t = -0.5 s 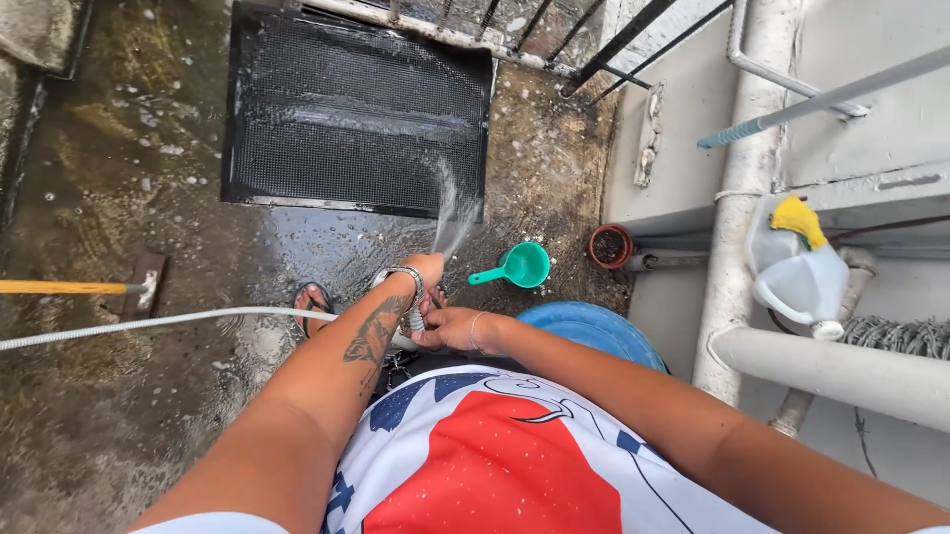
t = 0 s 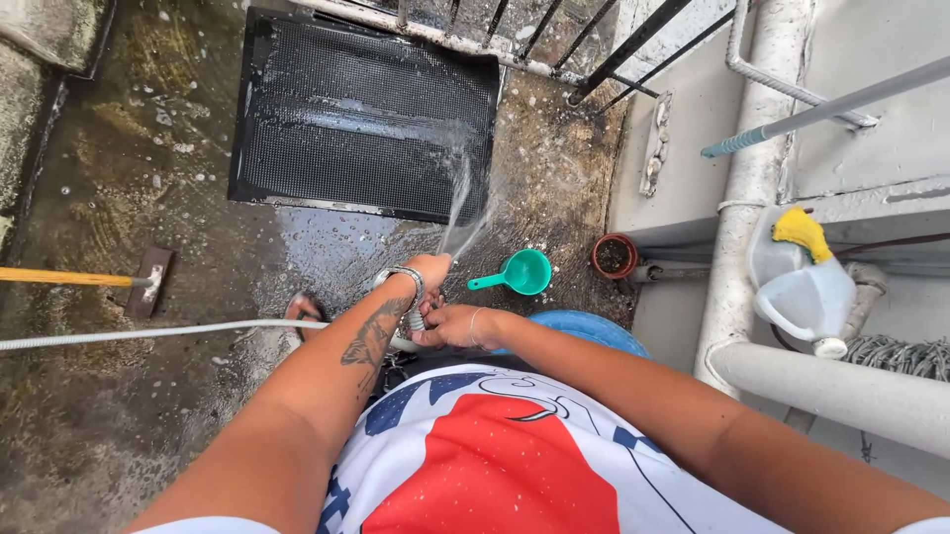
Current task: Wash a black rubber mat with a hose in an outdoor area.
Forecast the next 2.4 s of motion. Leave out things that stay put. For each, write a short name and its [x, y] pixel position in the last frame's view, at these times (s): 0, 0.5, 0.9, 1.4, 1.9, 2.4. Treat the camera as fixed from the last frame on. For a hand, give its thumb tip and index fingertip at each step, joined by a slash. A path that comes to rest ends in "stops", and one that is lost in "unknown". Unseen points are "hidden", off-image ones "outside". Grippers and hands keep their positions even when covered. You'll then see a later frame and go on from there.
grey corrugated water hose: [245, 323] [179, 335] [114, 350] [62, 383] [31, 422] [33, 402]
left hand: [443, 256]/[440, 286] [404, 263]/[396, 298] [358, 296]/[346, 333] [298, 306]/[305, 329] [307, 292]/[310, 327] [295, 269]/[295, 303]
right hand: [411, 338]/[423, 345] [362, 347]/[375, 355] [299, 374]/[307, 385] [266, 384]/[284, 393] [272, 390]/[279, 396] [309, 354]/[304, 353]

